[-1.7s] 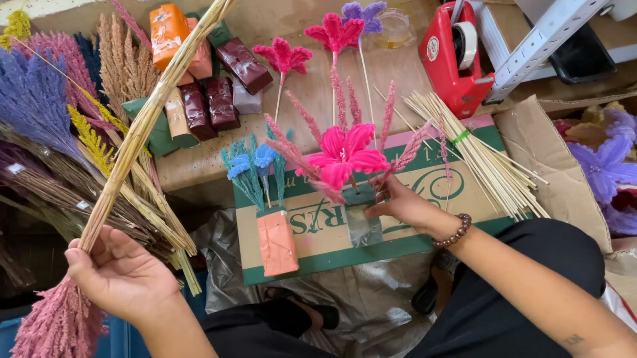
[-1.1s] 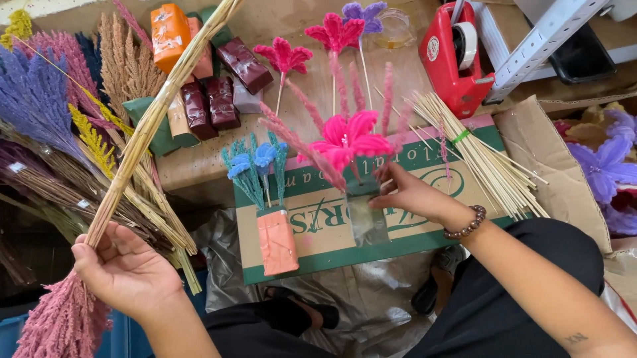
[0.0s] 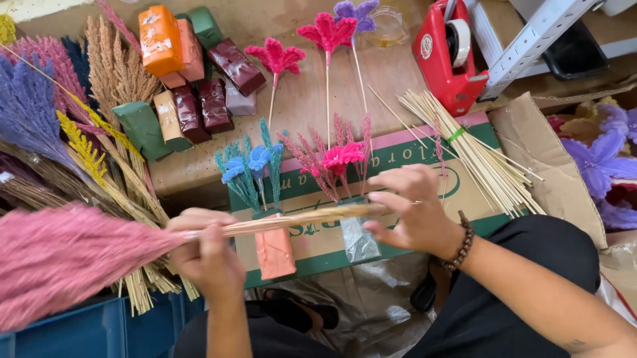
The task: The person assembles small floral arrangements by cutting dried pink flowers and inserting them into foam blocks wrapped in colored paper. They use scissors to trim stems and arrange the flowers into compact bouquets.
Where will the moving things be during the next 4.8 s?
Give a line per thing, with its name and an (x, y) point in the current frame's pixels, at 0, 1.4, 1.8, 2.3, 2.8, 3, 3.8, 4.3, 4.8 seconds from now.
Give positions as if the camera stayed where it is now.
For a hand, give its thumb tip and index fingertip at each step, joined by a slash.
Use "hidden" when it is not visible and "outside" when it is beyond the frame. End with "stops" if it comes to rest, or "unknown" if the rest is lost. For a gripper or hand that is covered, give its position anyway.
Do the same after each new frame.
bunch of pink dried flowers: (110, 251) (434, 26) (447, 28) (464, 26) (417, 9) (422, 5) (425, 27) (429, 27) (440, 18)
gray-wrapped foam block with pink flowers: (358, 231) (357, 220) (373, 248) (329, 211) (339, 192) (346, 194) (354, 201) (344, 210) (344, 210)
left hand: (218, 220)/(214, 229) (381, 233)/(335, 215) (395, 262)/(355, 233) (359, 219)/(308, 210) (372, 207)/(310, 182) (375, 207)/(319, 184) (373, 206)/(332, 190) unknown
right hand: (364, 228)/(372, 197) (432, 100)/(438, 100) (440, 98)/(449, 97) (433, 103)/(441, 98) (425, 112)/(423, 116) (423, 113)/(426, 117) (414, 129)/(422, 128) (420, 127)/(429, 127) (428, 123)/(435, 122)

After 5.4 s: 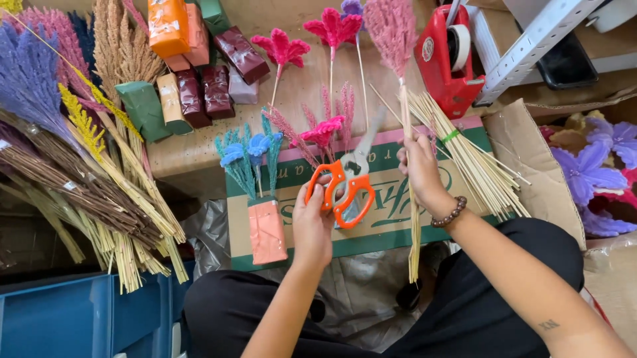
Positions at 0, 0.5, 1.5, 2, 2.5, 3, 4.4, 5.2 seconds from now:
bunch of pink dried flowers: (393, 40) (363, 32) (206, 131) (160, 218) (165, 214) (163, 204) (238, 199) (239, 202)
orange-handled scissors: (352, 171) (374, 150) (403, 138) (401, 148) (394, 163) (402, 159) (354, 195) (349, 195)
left hand: (320, 188)/(326, 179) (349, 172)/(355, 159) (287, 139)/(285, 131) (226, 152)/(219, 149) (232, 156)/(225, 153) (233, 159)/(227, 152) (316, 160)/(310, 158) (315, 161)/(310, 159)
right hand: (409, 138)/(404, 140) (370, 162)/(373, 164) (394, 162)/(394, 145) (408, 165)/(417, 161) (394, 190)/(417, 169) (406, 183)/(423, 164) (344, 217)/(344, 207) (340, 211)/(335, 203)

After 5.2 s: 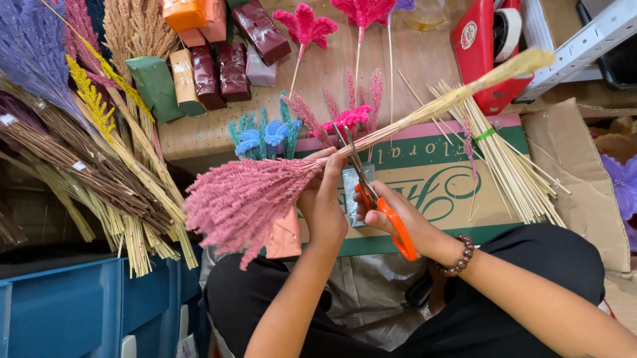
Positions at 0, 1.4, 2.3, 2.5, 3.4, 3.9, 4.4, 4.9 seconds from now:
bunch of pink dried flowers: (254, 197) (250, 196) (251, 198) (250, 198) (251, 199) (247, 200) (249, 219) (247, 213)
left hand: (339, 156)/(333, 154) (339, 159)/(334, 158) (348, 157)/(343, 151) (347, 157)/(343, 152) (351, 162)/(347, 156) (353, 162)/(348, 156) (356, 164)/(351, 159) (357, 167)/(353, 164)
right hand: (364, 214)/(355, 201) (360, 207)/(363, 205) (352, 210)/(351, 199) (354, 213)/(349, 200) (361, 213)/(349, 198) (357, 215)/(353, 210) (354, 213)/(356, 216) (356, 213)/(356, 216)

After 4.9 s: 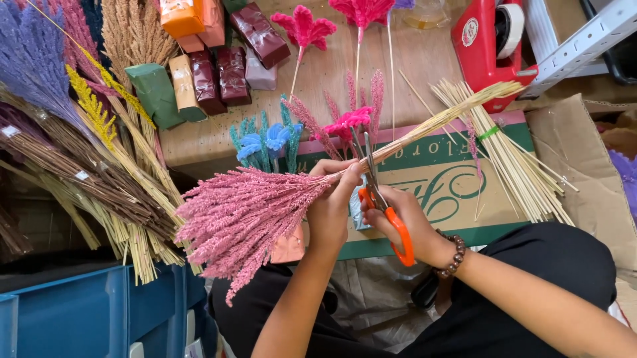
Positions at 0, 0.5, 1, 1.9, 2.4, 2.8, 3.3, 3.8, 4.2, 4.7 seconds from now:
bunch of pink dried flowers: (251, 215) (264, 201) (243, 188) (239, 170) (240, 163) (176, 190) (257, 143) (291, 131) (286, 146) (305, 141)
orange-handled scissors: (377, 197) (384, 192) (409, 143) (446, 158) stops
bundle of cut straw-colored stems: hidden hidden (426, 74) (423, 77) (428, 37) (389, 273) hidden hidden hidden hidden
left hand: (360, 166)/(356, 163) (368, 165)/(364, 161) (347, 157)/(343, 157) (338, 159)/(336, 160) (340, 161)/(339, 161) (271, 156)/(266, 152) (373, 184)/(360, 170) (379, 184)/(371, 152) (354, 161)/(342, 148) (372, 179)/(370, 170)
right hand: (360, 212)/(360, 215) (367, 203)/(366, 202) (396, 169)/(414, 159) (452, 93)/(453, 65) (465, 80)/(468, 74) (444, 247)/(441, 250) (408, 238)/(406, 241) (377, 191)/(370, 185) (384, 178)/(380, 172) (378, 183)/(370, 188)

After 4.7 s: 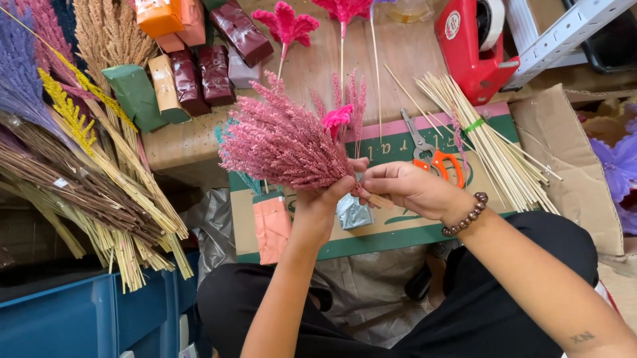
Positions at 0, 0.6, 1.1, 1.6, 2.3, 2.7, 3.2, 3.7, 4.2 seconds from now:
bunch of pink dried flowers: (286, 142) (276, 154) (257, 167) (269, 147) (264, 141) (236, 153) (235, 137) (233, 139) (219, 140)
thin clear binding strip: hidden hidden hidden (371, 179) (368, 164) (331, 192) (364, 170) (330, 218) hidden
left hand: (354, 179)/(353, 170) (344, 168)/(337, 172) (301, 166)/(303, 167) (323, 168)/(324, 168) (313, 163)/(316, 159) (277, 152)/(279, 153) (295, 154)/(292, 155) (285, 150)/(282, 151) (271, 148)/(269, 150)
right hand: (363, 181)/(355, 187) (353, 191)/(359, 186) (360, 193)/(361, 194) (387, 175)/(388, 169) (392, 154)/(395, 152) (349, 204)/(349, 199) (391, 171)/(396, 170) (350, 251)/(346, 247) (375, 232)/(373, 232)

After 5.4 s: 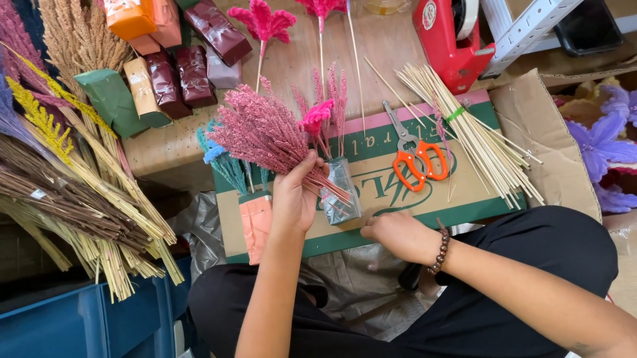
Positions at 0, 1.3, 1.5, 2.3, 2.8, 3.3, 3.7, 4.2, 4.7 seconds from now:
bunch of pink dried flowers: (264, 134) (416, 125) (443, 126) (442, 137) stops
gray-wrapped foam block with pink flowers: (339, 192) (339, 192) (339, 192) (339, 192) (339, 192) (339, 192) (338, 180) (325, 171) (344, 172)
single pink dried sprig: (441, 129) hidden hidden hidden hidden hidden (466, 123) (449, 83) (508, 80)
left hand: (314, 156)/(305, 151) (430, 167)/(417, 149) (456, 158)/(434, 151) (397, 190)/(388, 176) (432, 199)/(421, 195) (361, 185)/(344, 180) (358, 192)/(322, 181) (351, 184)/(309, 170) (365, 186)/(319, 167)
right hand: (383, 232)/(379, 239) (473, 121)/(475, 117) (464, 130)/(472, 125) (453, 137)/(467, 134) (453, 160)/(440, 153) (454, 164)/(466, 175) (441, 168)/(451, 177) (456, 131)/(458, 136) (405, 141)/(409, 134)

